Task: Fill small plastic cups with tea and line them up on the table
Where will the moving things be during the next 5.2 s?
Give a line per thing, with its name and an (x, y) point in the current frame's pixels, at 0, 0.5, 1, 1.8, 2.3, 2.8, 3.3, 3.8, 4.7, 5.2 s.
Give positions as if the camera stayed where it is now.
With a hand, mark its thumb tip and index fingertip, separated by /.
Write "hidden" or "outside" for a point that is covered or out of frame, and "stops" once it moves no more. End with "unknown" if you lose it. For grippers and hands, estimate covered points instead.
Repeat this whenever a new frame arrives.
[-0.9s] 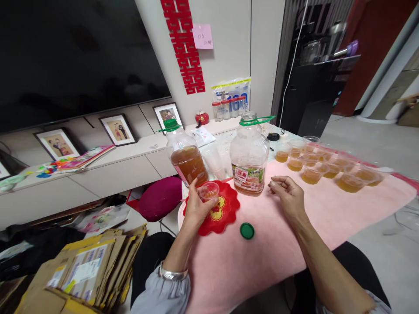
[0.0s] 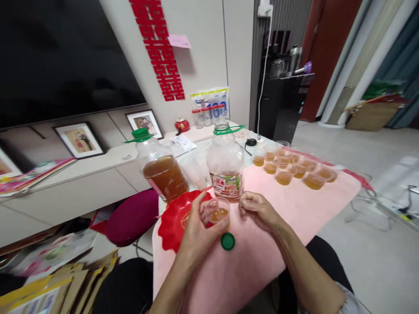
small clear plastic cup: (218, 214) (238, 216) (253, 217) (267, 203) (284, 191) (307, 186) (305, 186) (305, 186) (283, 177) (283, 177)
left hand: (228, 219)/(205, 194) (249, 224)/(226, 196) (266, 228)/(240, 195) (271, 222)/(252, 203) (272, 224)/(256, 206) (270, 225)/(262, 223) (271, 225)/(264, 229) (268, 225)/(262, 230) (269, 226)/(264, 231) (246, 215)/(244, 229)
right hand: (240, 201)/(241, 208) (248, 205)/(252, 216) (259, 204)/(265, 214) (276, 191)/(277, 201) (301, 182)/(296, 187) (324, 179)/(318, 181) (320, 179)/(315, 184) (318, 179)/(313, 184) (329, 181)/(327, 193) (277, 185)/(279, 194)

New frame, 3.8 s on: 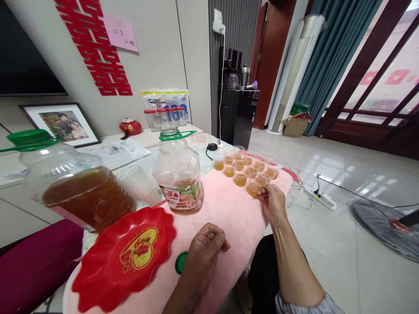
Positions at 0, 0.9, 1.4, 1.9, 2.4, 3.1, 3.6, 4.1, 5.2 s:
small clear plastic cup: (255, 187) (239, 180) stops
small clear plastic cup: hidden hidden hidden hidden hidden hidden hidden (119, 161) (136, 236)
left hand: (224, 234)/(220, 239) (224, 235)/(221, 240) (199, 231)/(199, 246) (127, 209)/(127, 195) (137, 179)/(149, 169) (160, 176)/(169, 171) (158, 178)/(163, 175) (134, 160)/(140, 164) (129, 264)/(139, 235)
right hand: (265, 179)/(262, 183) (272, 180)/(271, 191) (233, 189)/(235, 197) (226, 189)/(229, 197) (221, 189)/(225, 198) stops

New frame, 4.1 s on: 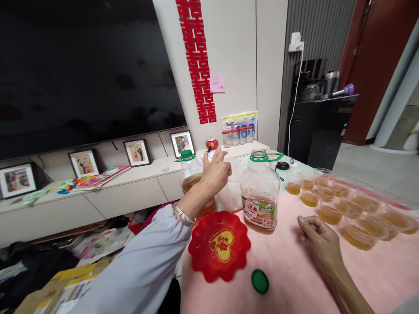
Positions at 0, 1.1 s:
small clear plastic cup: (218, 171) (222, 231)
left hand: (227, 172)/(229, 175) (218, 251)/(223, 231)

